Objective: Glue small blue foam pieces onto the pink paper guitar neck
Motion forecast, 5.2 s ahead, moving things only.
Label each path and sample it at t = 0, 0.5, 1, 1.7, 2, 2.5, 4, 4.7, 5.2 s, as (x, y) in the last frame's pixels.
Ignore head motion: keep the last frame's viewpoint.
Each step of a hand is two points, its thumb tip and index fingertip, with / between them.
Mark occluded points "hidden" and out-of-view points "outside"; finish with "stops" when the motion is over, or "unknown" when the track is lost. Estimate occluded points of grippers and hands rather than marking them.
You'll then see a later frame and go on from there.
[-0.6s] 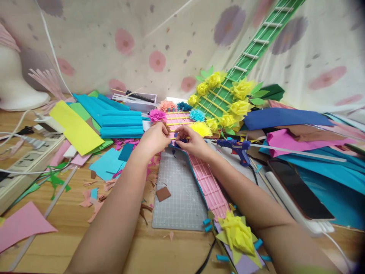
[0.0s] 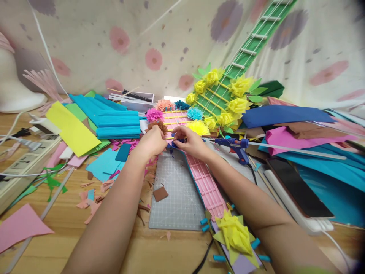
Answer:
left hand: (165, 146)/(163, 137) (168, 146)/(165, 139) (172, 145)/(167, 139) (174, 139)/(172, 139) (172, 138)/(171, 139) (173, 137)/(170, 138) (162, 128)/(163, 124) (166, 133)/(161, 123) (178, 132)/(177, 129)
right hand: (176, 142)/(172, 135) (175, 142)/(172, 135) (176, 142)/(172, 135) (176, 142)/(172, 135) (176, 142)/(172, 135) (178, 137)/(174, 132) (237, 157)/(249, 160) (225, 148)/(228, 144) (226, 148)/(228, 143)

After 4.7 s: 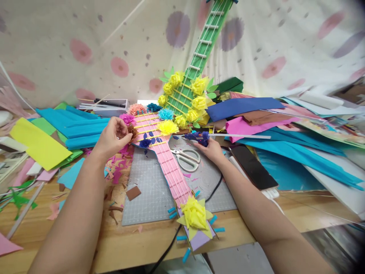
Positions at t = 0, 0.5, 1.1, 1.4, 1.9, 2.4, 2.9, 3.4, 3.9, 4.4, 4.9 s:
left hand: (131, 137)/(125, 129) (143, 135)/(143, 132) (156, 139)/(152, 130) (153, 139)/(150, 130) (148, 134)/(145, 129) (141, 125)/(141, 118) (139, 129)/(141, 129) (147, 130)/(146, 124) (153, 137)/(153, 129) (151, 136)/(145, 121) (151, 134)/(149, 121)

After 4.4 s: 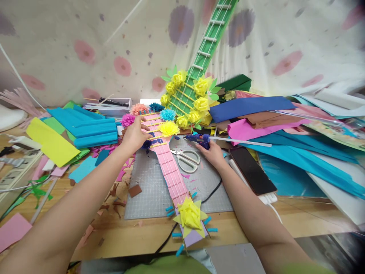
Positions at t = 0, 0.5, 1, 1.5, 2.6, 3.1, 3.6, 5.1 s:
blue hot glue gun: (201, 139) (200, 140) (201, 139) (199, 140) (199, 140) (199, 140) (200, 139) (188, 143)
small blue foam piece: hidden hidden hidden hidden (156, 140) (153, 143) (160, 145) (162, 146)
left hand: (152, 137)/(146, 122) (152, 136)/(150, 122) (152, 138)/(149, 124) (153, 136)/(150, 125) (153, 137)/(148, 132) (154, 142)/(150, 142) (160, 147)/(158, 146) (161, 147)/(160, 148)
right hand: (196, 145)/(201, 140) (196, 145)/(201, 140) (196, 145)/(201, 139) (191, 155)/(200, 155) (158, 139)/(162, 132) (190, 154)/(194, 152) (193, 146)/(195, 142) (182, 151)/(179, 145)

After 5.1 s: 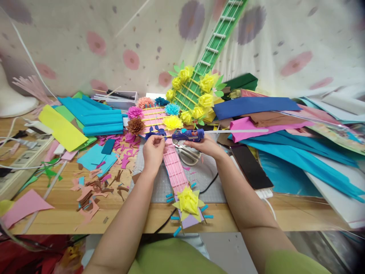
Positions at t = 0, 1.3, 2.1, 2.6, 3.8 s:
blue hot glue gun: (191, 135) (200, 132) stops
pink paper guitar with flowers: (169, 150) (169, 150) (169, 150) (169, 150) (160, 136)
small blue foam piece: (165, 138) (144, 120) (150, 122) hidden hidden
left hand: (165, 139)/(163, 139) (144, 122)/(140, 122) (149, 126)/(147, 127) (122, 123)/(121, 123) unknown
right hand: (184, 143)/(182, 138) (193, 137)/(197, 136) (146, 125)/(152, 125) unknown

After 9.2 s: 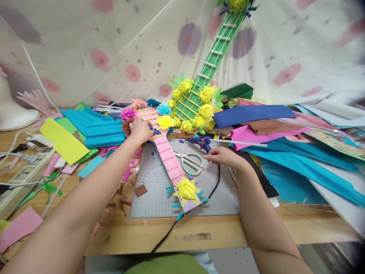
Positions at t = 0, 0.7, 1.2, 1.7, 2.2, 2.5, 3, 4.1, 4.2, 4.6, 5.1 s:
blue hot glue gun: (201, 142) (202, 141) (204, 139) (189, 130) (183, 131) (182, 132) (179, 134) (183, 131) (186, 130) (177, 141) (177, 142)
small blue foam piece: hidden (163, 131) (171, 144) (172, 146) (172, 145) (170, 145) (167, 147) (156, 144) (155, 145) (156, 151) (157, 151)
left hand: (153, 131)/(152, 128) (162, 134)/(162, 129) (171, 147)/(167, 144) (171, 148)/(164, 142) (174, 147)/(164, 143) (172, 146)/(161, 143) (166, 147)/(157, 144) (157, 146)/(147, 144) stops
right hand: (202, 157)/(212, 161) (197, 146)/(203, 142) (199, 143)/(203, 142) (179, 143)/(181, 137) (173, 144)/(178, 137) (171, 144)/(177, 137) (169, 146)/(175, 139) (176, 138)/(180, 137) (178, 137)/(181, 138) (174, 147)/(179, 150) (174, 148)/(181, 151)

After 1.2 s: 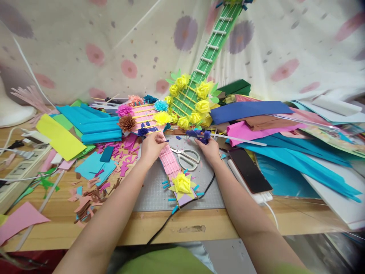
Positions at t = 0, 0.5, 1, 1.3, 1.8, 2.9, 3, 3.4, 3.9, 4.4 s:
blue hot glue gun: (200, 135) (184, 126) (178, 127) (177, 128) (174, 130) (179, 128) (181, 126) (173, 137) stops
small blue foam piece: (168, 141) (168, 142) (168, 141) (166, 141) (163, 143) (152, 140) (151, 141) (152, 147) stops
left hand: (167, 143)/(163, 140) (167, 145)/(160, 138) (170, 144)/(161, 139) (168, 142)/(157, 140) (162, 143)/(153, 140) (153, 142)/(144, 141) stops
right hand: (195, 140)/(200, 139) (174, 139)/(177, 134) (168, 140)/(174, 133) (167, 140)/(173, 134) (165, 142)/(171, 135) (172, 134)/(176, 133) (174, 133)/(177, 134) (170, 143)/(175, 147) stops

